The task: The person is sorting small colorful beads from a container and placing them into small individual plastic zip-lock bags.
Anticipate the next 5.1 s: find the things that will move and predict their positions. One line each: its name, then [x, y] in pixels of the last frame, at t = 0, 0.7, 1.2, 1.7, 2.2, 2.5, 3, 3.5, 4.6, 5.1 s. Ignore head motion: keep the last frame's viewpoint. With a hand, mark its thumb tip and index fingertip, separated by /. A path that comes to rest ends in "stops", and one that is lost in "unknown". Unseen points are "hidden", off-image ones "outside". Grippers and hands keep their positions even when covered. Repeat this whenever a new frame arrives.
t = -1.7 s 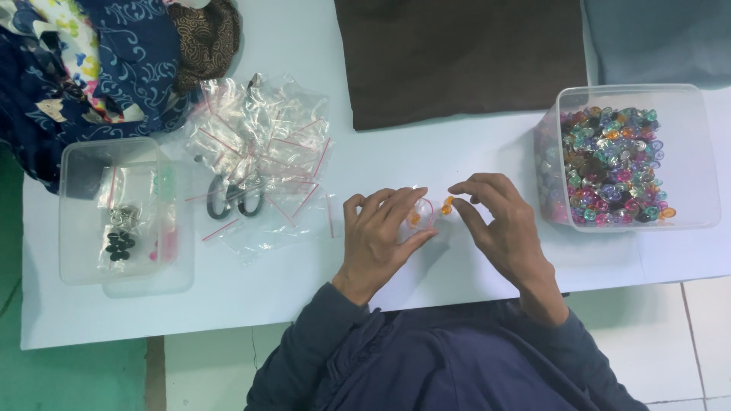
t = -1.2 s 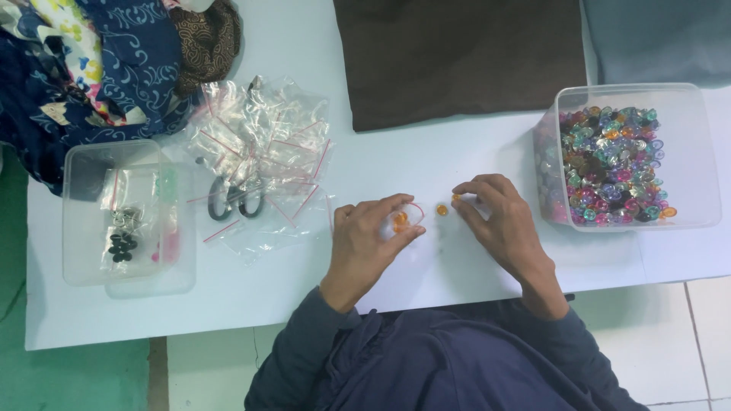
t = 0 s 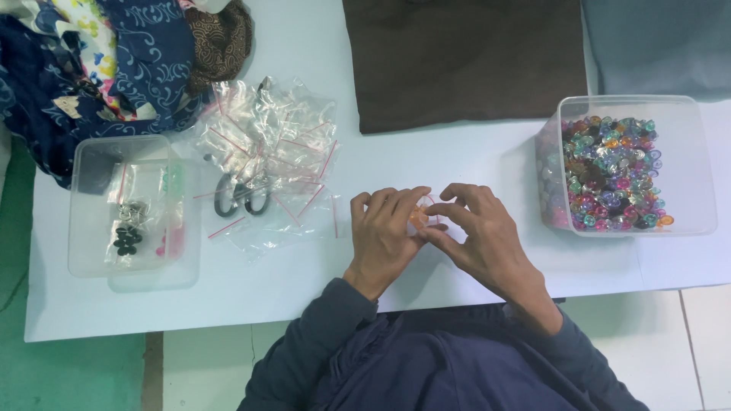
small clear zip-lock bag with orange beads: [420, 217] [460, 189] [445, 209] [443, 179] [439, 180] [447, 173] [451, 170] [461, 175] [443, 178] [439, 168]
left hand: [443, 230]/[429, 191] [391, 194]/[385, 167] [443, 224]/[443, 210] [428, 174]/[429, 172] [438, 193]/[431, 193] [436, 188]/[433, 184] [444, 192]/[439, 184] [446, 196]/[441, 193] [444, 194]/[438, 196] [433, 171]/[435, 183]
right hand: [424, 228]/[431, 212] [482, 201]/[479, 197] [468, 215]/[464, 203] [442, 189]/[441, 185] [448, 185]/[443, 188] [453, 183]/[445, 186] [452, 188]/[447, 179] [455, 186]/[454, 188] [460, 177]/[453, 180] [454, 181]/[450, 184]

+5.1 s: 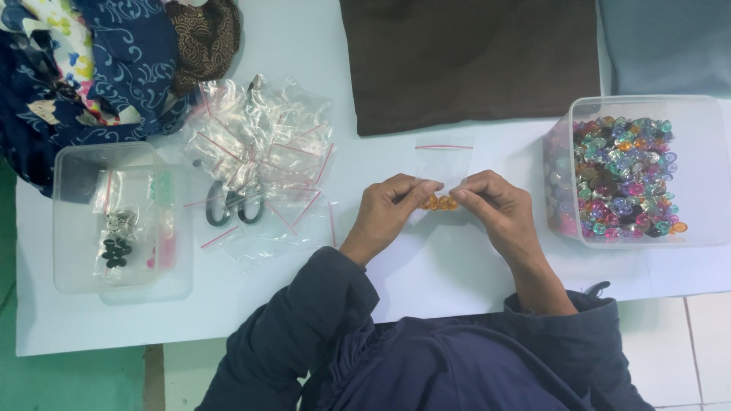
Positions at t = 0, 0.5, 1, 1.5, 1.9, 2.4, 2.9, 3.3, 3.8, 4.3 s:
small clear zip-lock bag with orange beads: [442, 176] [447, 179] [445, 177] [452, 167] [456, 166] [460, 177] [453, 182] stops
left hand: [436, 182]/[438, 192] [435, 182]/[443, 194] [434, 180]/[443, 186] [446, 203]/[442, 196] [451, 207]/[447, 185] [442, 193]/[446, 193] [447, 200]/[447, 201] [442, 195]/[444, 198] [454, 211]/[450, 205] [453, 207]/[453, 203]

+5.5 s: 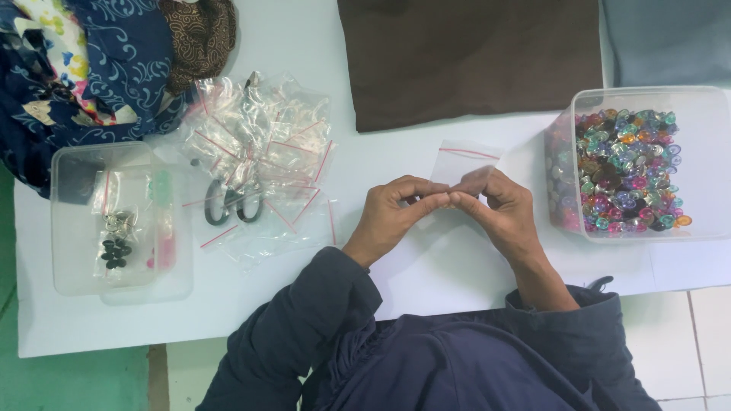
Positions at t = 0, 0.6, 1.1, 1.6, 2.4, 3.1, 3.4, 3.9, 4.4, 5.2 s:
small clear zip-lock bag with orange beads: [460, 176] [449, 180] [456, 193] [451, 189] [454, 179] [456, 185] [461, 191] [456, 193] [452, 194] [461, 190]
left hand: [447, 197]/[447, 189] [453, 205]/[452, 199] [457, 215]/[453, 211] [452, 202]/[444, 209] [436, 188]/[434, 187] [451, 203]/[447, 207] [456, 209]/[450, 214] [447, 196]/[450, 192] [455, 204]/[454, 189] [447, 200]/[448, 194]
right hand: [449, 195]/[450, 191] [452, 198]/[452, 193] [460, 193]/[460, 188] [459, 191]/[457, 187] [461, 183]/[461, 189] [468, 184]/[465, 184] [456, 192]/[455, 188] [462, 189]/[462, 190] [464, 191]/[463, 187] [441, 209]/[442, 206]

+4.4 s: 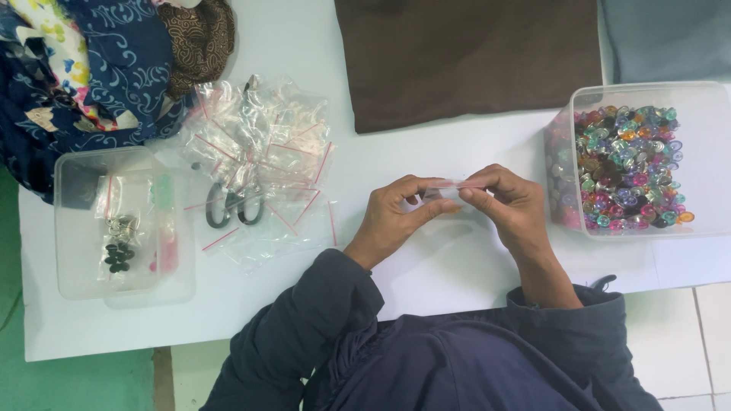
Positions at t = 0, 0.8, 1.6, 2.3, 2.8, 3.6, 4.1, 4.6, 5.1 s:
small clear zip-lock bag with orange beads: [449, 194] [458, 190] [445, 189] [437, 178] [449, 187] [448, 192] [449, 191] [451, 192] [455, 197]
left hand: [452, 204]/[451, 189] [444, 200]/[445, 193] [446, 203]/[443, 189] [442, 202]/[442, 178] [449, 211]/[445, 173] [431, 187]/[436, 179] [428, 187]/[432, 180] [428, 192]/[431, 188] [436, 199]/[439, 194]
right hand: [461, 190]/[461, 186] [439, 209]/[440, 206] [433, 211]/[436, 209] [450, 195]/[444, 191] [440, 207]/[444, 199] [454, 198]/[457, 190] [472, 187]/[472, 179] [473, 187]/[472, 182] [466, 197]/[466, 185]

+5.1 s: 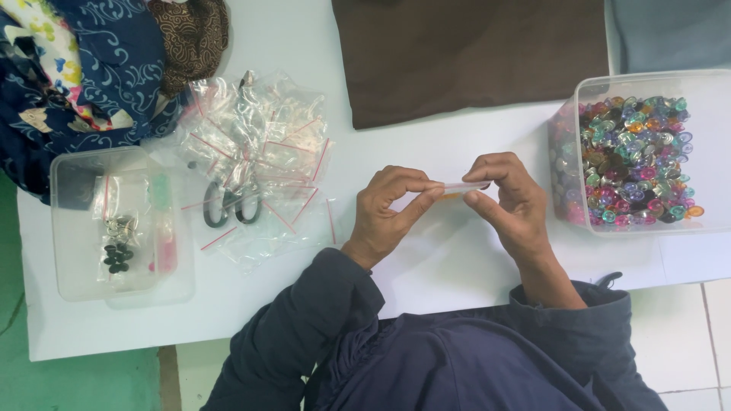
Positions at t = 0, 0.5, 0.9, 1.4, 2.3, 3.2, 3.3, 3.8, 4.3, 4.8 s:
small clear zip-lock bag with orange beads: [455, 191] [453, 201] [451, 203] [448, 191] [443, 188] [446, 197] [446, 196] [443, 194] [382, 224] [221, 287]
left hand: [435, 193]/[438, 189] [444, 200]/[447, 192] [441, 197]/[444, 191] [442, 195]/[442, 192] [439, 189]/[440, 184] [439, 191]/[439, 186] [436, 189]/[436, 186] [428, 184]/[432, 187] [366, 224]/[365, 206] [165, 294]/[169, 281]
right hand: [467, 190]/[466, 178] [450, 207]/[453, 189] [429, 216]/[437, 213] [447, 199]/[446, 196] [449, 198]/[446, 199] [459, 183]/[456, 183] [463, 181]/[460, 181] [459, 190]/[458, 179] [387, 243]/[382, 238] [257, 282]/[252, 271]

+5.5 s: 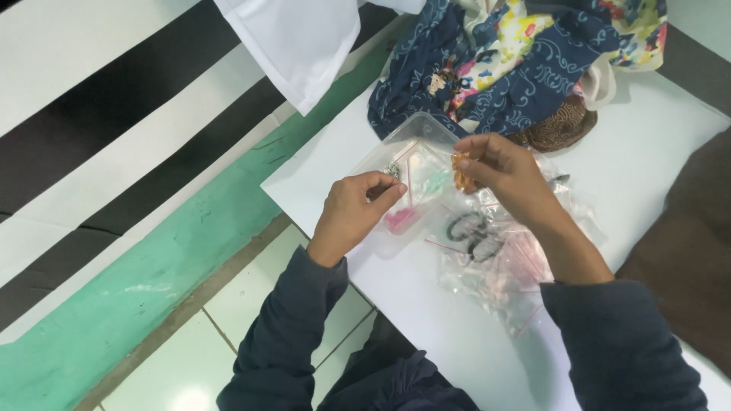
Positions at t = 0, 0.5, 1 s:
small clear zip-lock bag with orange beads: [463, 171] [421, 136] [405, 158]
left hand: [403, 187]/[401, 189] [426, 190]/[423, 179] [466, 198]/[440, 189]
right hand: [460, 167]/[457, 149] [435, 132]/[410, 133] [413, 148]/[398, 156]

